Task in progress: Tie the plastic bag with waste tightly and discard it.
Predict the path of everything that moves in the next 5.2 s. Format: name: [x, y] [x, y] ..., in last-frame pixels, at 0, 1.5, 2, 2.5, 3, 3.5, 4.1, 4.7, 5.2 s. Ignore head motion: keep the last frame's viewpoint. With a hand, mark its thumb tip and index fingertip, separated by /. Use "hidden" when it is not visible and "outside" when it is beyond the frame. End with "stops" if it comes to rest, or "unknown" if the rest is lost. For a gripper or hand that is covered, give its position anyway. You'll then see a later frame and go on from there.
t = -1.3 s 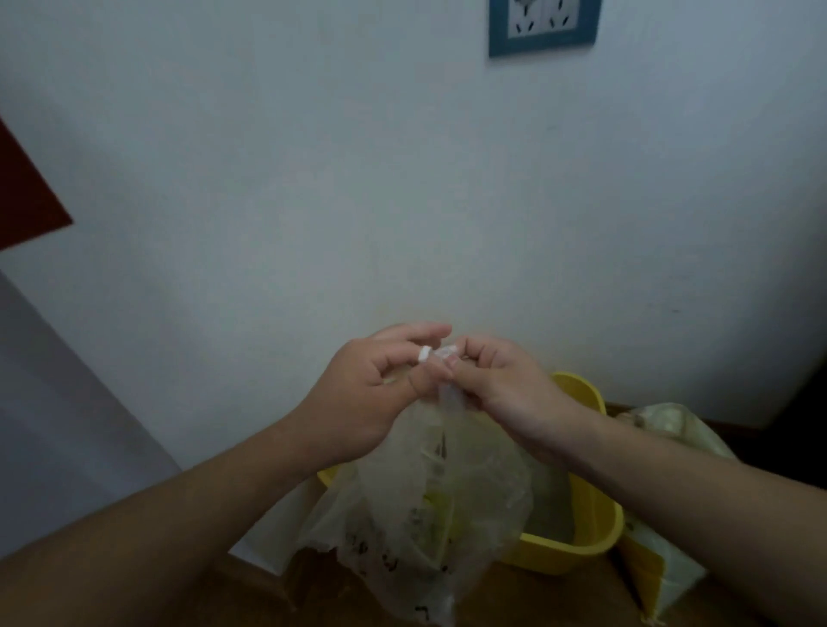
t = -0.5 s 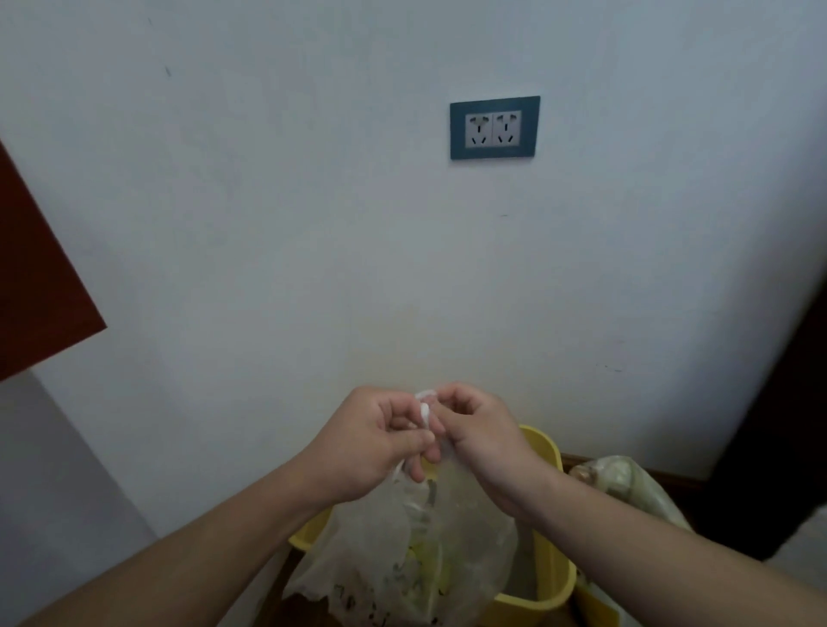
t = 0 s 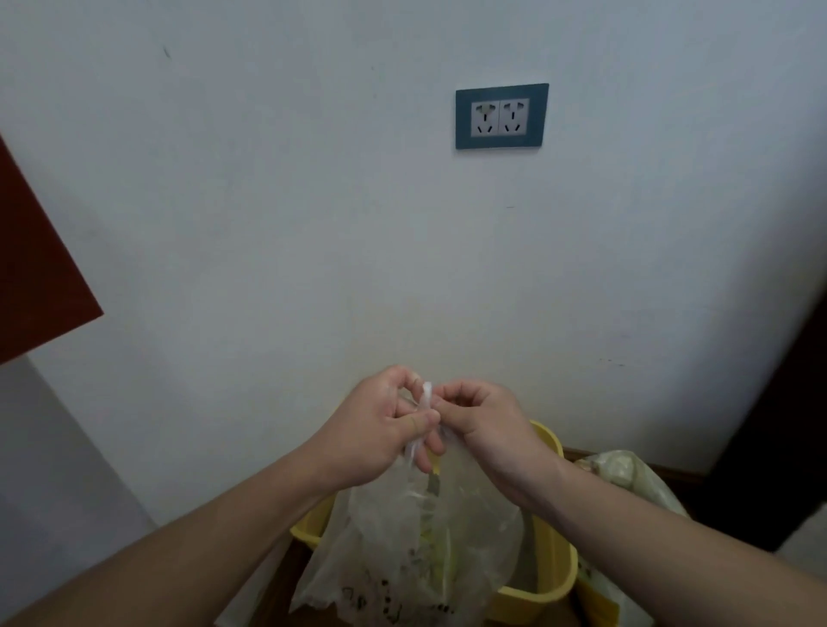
translucent white plastic bag: [420, 540] [428, 545] [431, 545] [428, 546] [423, 537] [423, 527] [420, 435] [435, 460] [432, 455]
left hand: [433, 413]/[420, 404] [452, 456]/[419, 415] [430, 423]/[422, 422] [427, 424]/[408, 412] [428, 398]/[411, 400] [421, 373]/[411, 388] [359, 345]/[358, 363] [326, 383]/[322, 401] [331, 394]/[326, 412]
right hand: [426, 401]/[419, 402] [439, 392]/[442, 398] [435, 402]/[441, 402] [436, 424]/[442, 398] [425, 425]/[443, 413] [448, 387]/[452, 400] [496, 358]/[498, 378] [541, 393]/[541, 403] [546, 410]/[544, 423]

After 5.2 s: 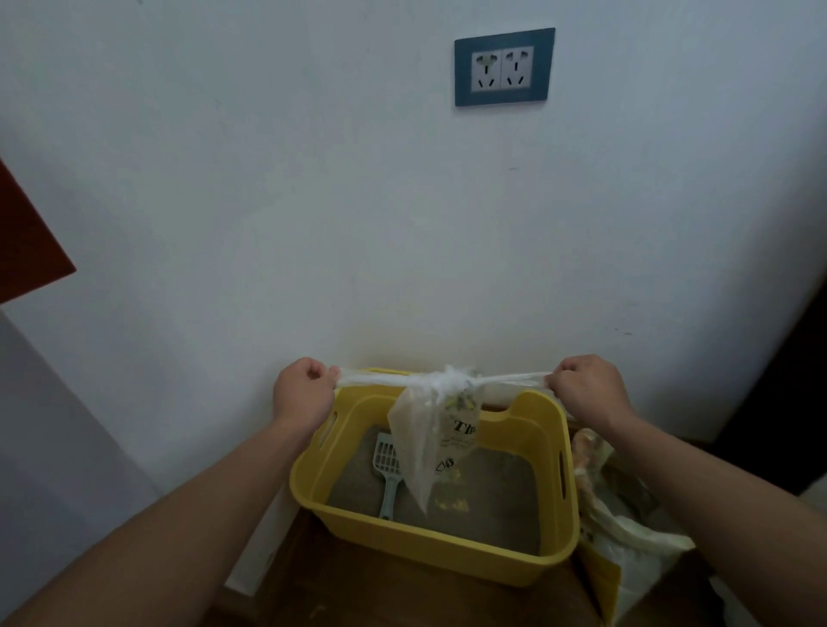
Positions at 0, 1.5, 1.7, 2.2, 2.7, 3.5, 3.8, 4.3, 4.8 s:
translucent white plastic bag: [434, 424] [452, 454] [464, 461] [434, 465] [442, 446] [439, 409] [462, 382] [525, 143] hidden
left hand: [332, 366]/[327, 384] [436, 361]/[427, 353] [429, 384]/[425, 356] [409, 351]/[400, 352] [453, 415]/[413, 375] [454, 442]/[408, 368] [479, 422]/[434, 360] [557, 230]/[463, 186] unknown
right hand: [549, 379]/[548, 392] [422, 359]/[432, 310] [421, 357]/[436, 309] [437, 370]/[455, 381] [443, 326]/[468, 342] [442, 305]/[466, 325] [455, 277]/[481, 292] outside unknown

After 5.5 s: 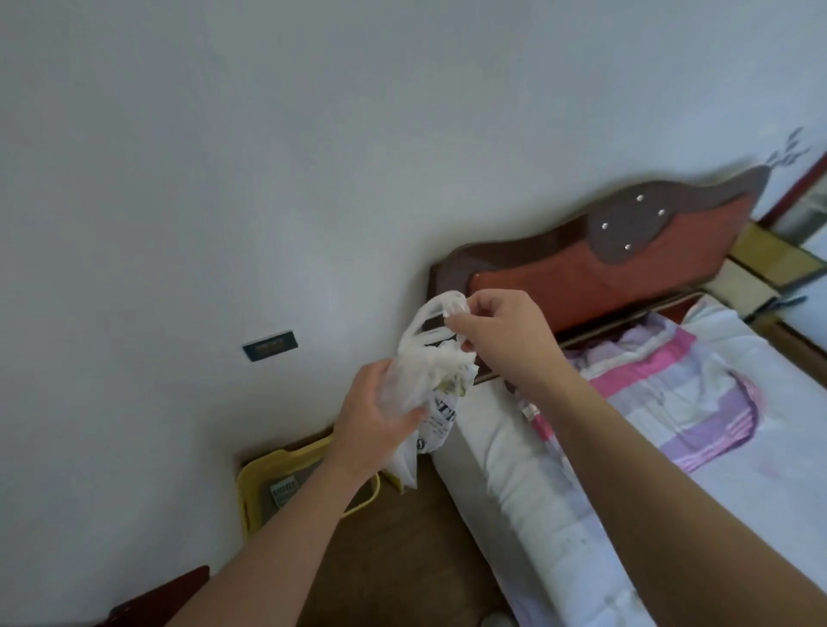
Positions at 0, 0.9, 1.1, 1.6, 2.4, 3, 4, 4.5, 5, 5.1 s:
translucent white plastic bag: [429, 388] outside outside hidden hidden hidden hidden hidden hidden hidden
left hand: [431, 405]/[401, 362] outside outside unknown
right hand: [452, 317]/[462, 332] outside outside unknown

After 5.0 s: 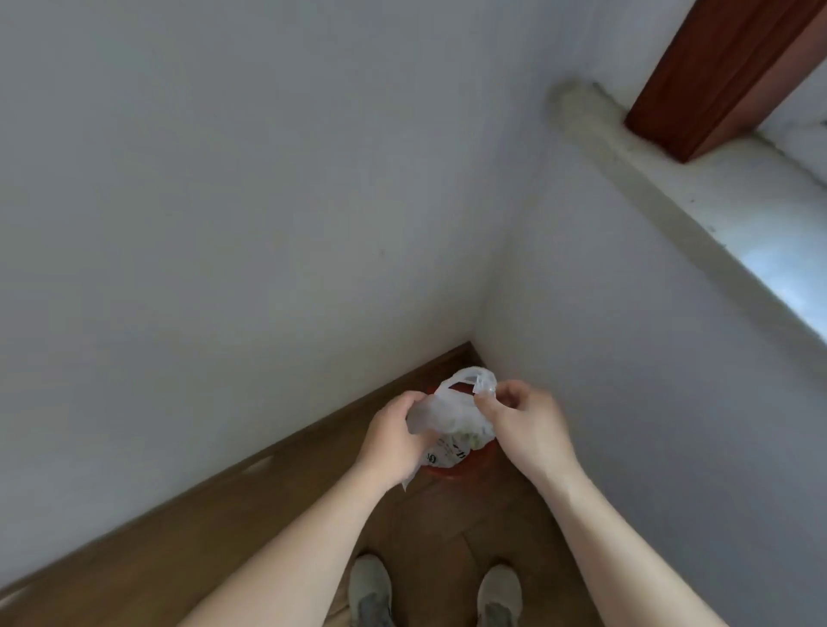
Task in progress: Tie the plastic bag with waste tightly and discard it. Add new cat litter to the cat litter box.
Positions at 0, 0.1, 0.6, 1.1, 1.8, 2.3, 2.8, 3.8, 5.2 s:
translucent white plastic bag: [452, 423] [452, 418] [457, 420] [451, 415] [457, 441] [457, 441] [457, 441] hidden hidden
left hand: [441, 424]/[435, 402] [445, 417]/[443, 401] [448, 425]/[446, 407] [446, 435]/[449, 419] [450, 430]/[443, 395] [487, 511]/[479, 440] [681, 591]/[635, 460] unknown
right hand: [481, 383]/[483, 410] [476, 392]/[478, 414] [469, 404]/[474, 426] [474, 425]/[478, 415] [514, 437]/[517, 452] [711, 569]/[677, 536] outside unknown

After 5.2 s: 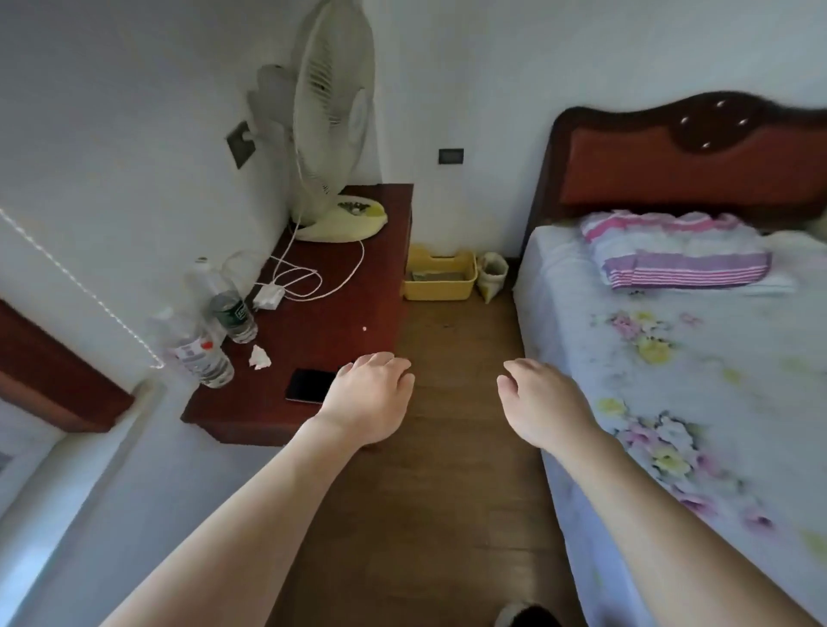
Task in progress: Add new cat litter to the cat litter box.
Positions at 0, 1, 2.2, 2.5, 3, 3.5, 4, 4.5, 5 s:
left hand: [406, 371]/[405, 368] [489, 215]/[483, 217] [485, 136]/[481, 140] [484, 136]/[481, 141] [487, 169]/[485, 169] [480, 237]/[479, 238] [487, 260]/[486, 259] [492, 273]/[491, 271] [485, 275]/[485, 274]
right hand: [505, 375]/[507, 369] [553, 217]/[561, 225] [521, 136]/[522, 146] [514, 137]/[516, 146] [510, 166]/[511, 173] [494, 236]/[496, 242] [493, 254]/[495, 255] stops

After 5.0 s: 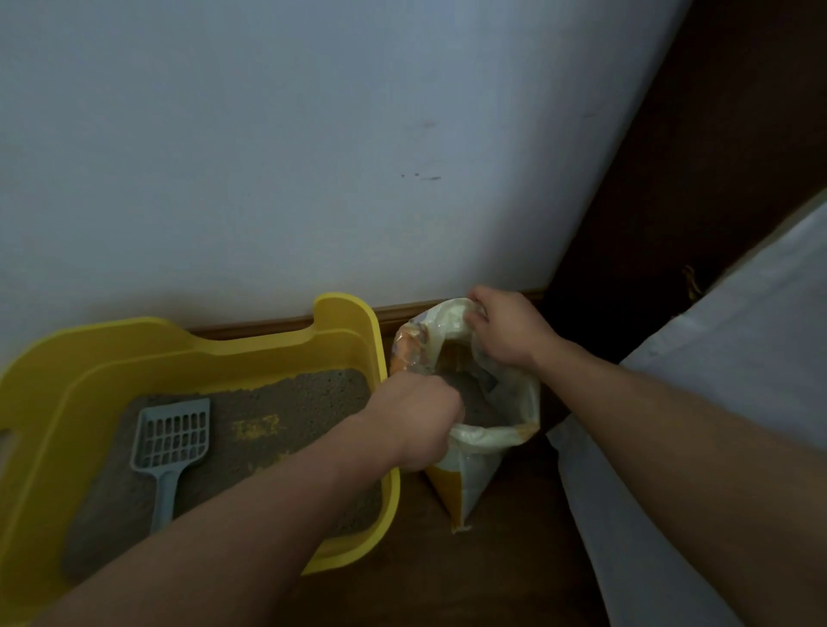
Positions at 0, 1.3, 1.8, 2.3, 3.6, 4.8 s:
white and yellow cat litter bag: [468, 407] [423, 378] [411, 385] [394, 394] [378, 395] [376, 394]
left hand: [437, 430]/[434, 437] [337, 423]/[367, 424] [327, 432]/[351, 420] [334, 485]/[340, 433] [300, 482]/[333, 446] [336, 480]/[345, 448]
right hand: [467, 310]/[468, 306] [443, 226]/[446, 251] [381, 251]/[386, 268] [307, 289]/[299, 258] [217, 344]/[209, 318] [235, 334]/[224, 312]

